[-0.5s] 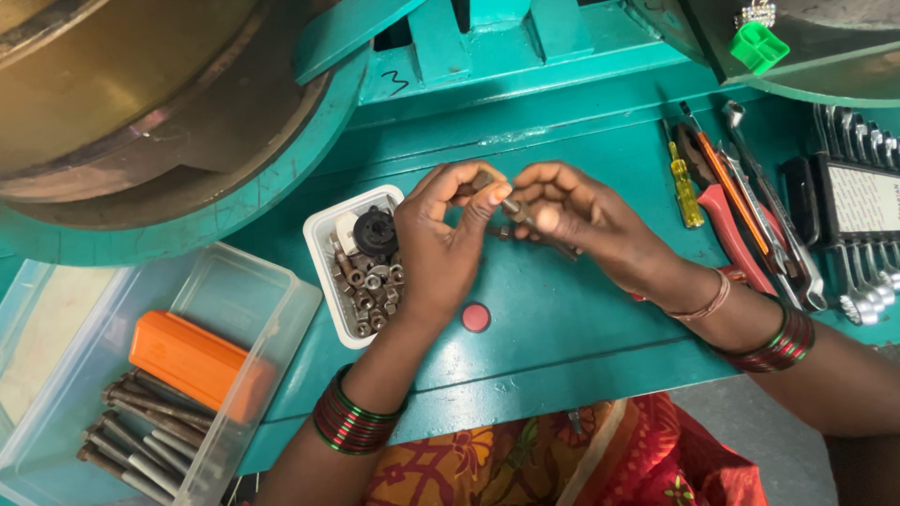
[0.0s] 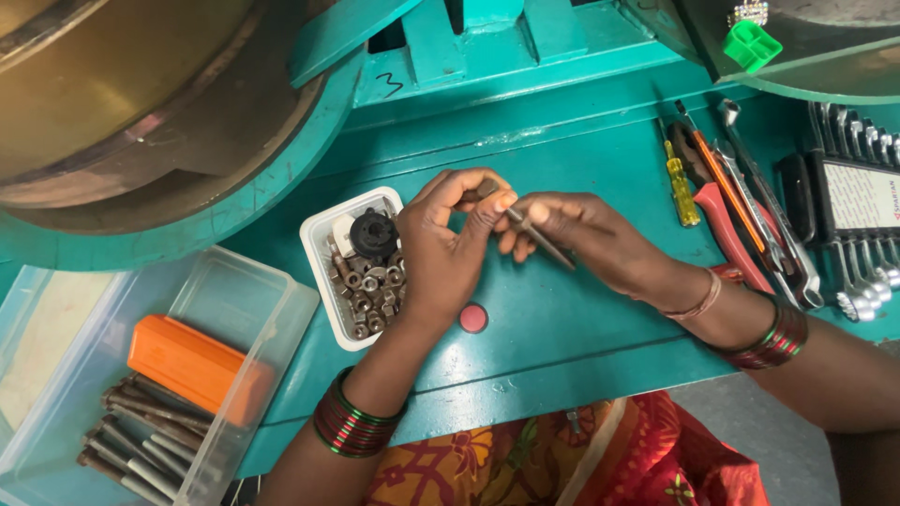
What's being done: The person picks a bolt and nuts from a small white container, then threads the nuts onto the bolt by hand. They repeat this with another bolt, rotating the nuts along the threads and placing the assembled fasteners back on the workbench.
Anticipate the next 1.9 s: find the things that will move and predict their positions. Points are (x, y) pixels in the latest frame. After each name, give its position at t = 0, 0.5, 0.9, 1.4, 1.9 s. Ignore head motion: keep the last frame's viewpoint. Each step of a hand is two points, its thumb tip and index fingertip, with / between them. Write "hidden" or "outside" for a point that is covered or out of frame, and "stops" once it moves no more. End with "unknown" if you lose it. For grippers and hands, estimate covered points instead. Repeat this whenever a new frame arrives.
right hand: (537, 217)/(498, 224) (515, 230)/(514, 213) (523, 227)/(520, 209) (541, 212)/(510, 206) (539, 218)/(510, 242)

